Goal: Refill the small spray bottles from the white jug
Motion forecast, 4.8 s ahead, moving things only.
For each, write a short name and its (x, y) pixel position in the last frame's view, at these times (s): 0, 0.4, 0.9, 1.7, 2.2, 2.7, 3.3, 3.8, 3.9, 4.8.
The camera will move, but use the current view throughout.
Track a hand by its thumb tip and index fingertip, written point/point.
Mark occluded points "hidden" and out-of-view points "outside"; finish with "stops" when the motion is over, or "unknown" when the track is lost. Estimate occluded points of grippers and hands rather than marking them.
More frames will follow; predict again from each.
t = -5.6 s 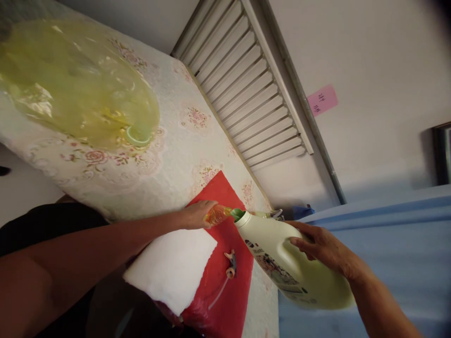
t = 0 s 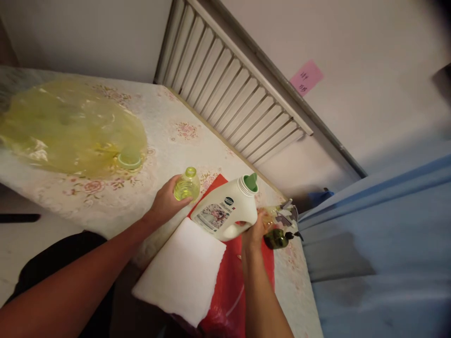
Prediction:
small yellow spray bottle: (187, 187) (186, 214) (232, 272) (240, 274) (237, 272) (238, 275) (238, 275) (239, 278) stops
grey spray trigger head with tube: hidden (251, 266) (258, 271) (256, 267) (284, 294) (304, 302) (373, 315) (274, 278) (271, 276) (272, 281)
left hand: (190, 196)/(183, 177) (191, 227)/(181, 201) (233, 287)/(234, 252) (237, 292)/(240, 257) (234, 289)/(238, 257) (235, 291)/(239, 258) (234, 293)/(239, 259) (238, 295)/(242, 261) stops
right hand: (259, 212)/(240, 209) (267, 230)/(262, 229) (263, 278)/(260, 277) (252, 265)/(252, 263) (282, 300)/(274, 285) (294, 303)/(293, 288) (347, 305)/(354, 287) (267, 280)/(272, 263) (263, 278)/(267, 263) (264, 281)/(265, 270)

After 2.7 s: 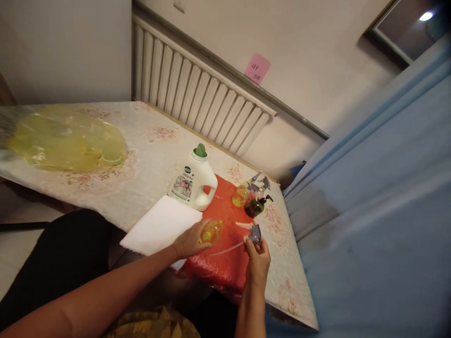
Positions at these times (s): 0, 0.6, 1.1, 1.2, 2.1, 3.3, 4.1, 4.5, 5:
grey spray trigger head with tube: (254, 234) (268, 208) (224, 217) stops
right hand: (248, 238)/(254, 232) (260, 212)/(274, 205) (221, 221)/(228, 212) (220, 222)/(226, 214) (219, 223)/(224, 219) (216, 226)/(219, 223) (216, 222)/(216, 224) (217, 226)/(217, 222) (218, 228)/(219, 223)

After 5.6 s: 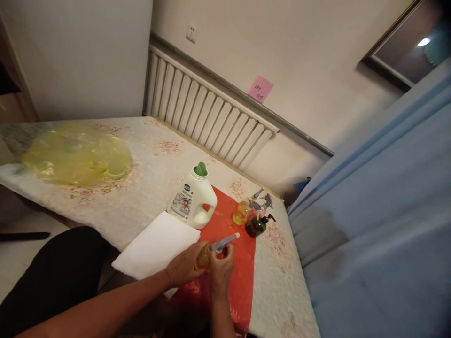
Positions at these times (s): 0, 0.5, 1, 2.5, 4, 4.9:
small yellow spray bottle: (204, 257) (204, 257) (205, 257) (205, 257) (250, 238) (250, 238)
grey spray trigger head with tube: (225, 242) (224, 243) (225, 244) hidden (269, 225) (269, 225)
left hand: (208, 268)/(210, 244) (209, 268)/(211, 244) (208, 269)/(210, 243) (207, 267)/(210, 243) (198, 260)/(207, 246) (197, 260)/(201, 259)

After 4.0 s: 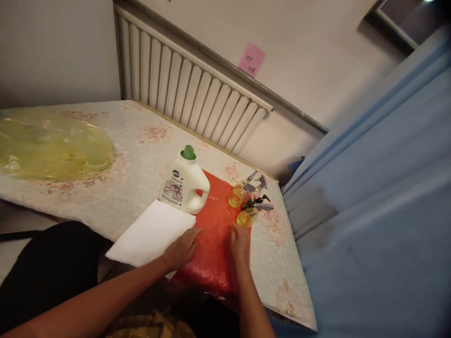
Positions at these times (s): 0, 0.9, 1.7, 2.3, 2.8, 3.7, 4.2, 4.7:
left hand: (195, 243)/(202, 230) (193, 244)/(197, 243) unknown
right hand: (236, 230)/(233, 227) (214, 270)/(210, 275) (217, 256)/(228, 232) (216, 255)/(228, 233) (216, 254)/(227, 233) (216, 254)/(227, 234) (214, 253)/(224, 234) (243, 220)/(257, 219)

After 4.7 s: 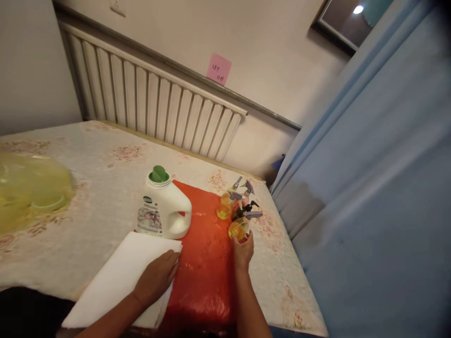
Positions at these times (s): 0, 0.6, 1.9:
small yellow spray bottle: (238, 230) (239, 232) (180, 311)
grey spray trigger head with tube: (252, 215) (255, 217) (189, 271)
left hand: (176, 261)/(181, 257) (176, 262)/(181, 259) (196, 294)/(197, 269)
right hand: (235, 234)/(250, 229) (234, 229)/(248, 229) (176, 313)/(183, 291)

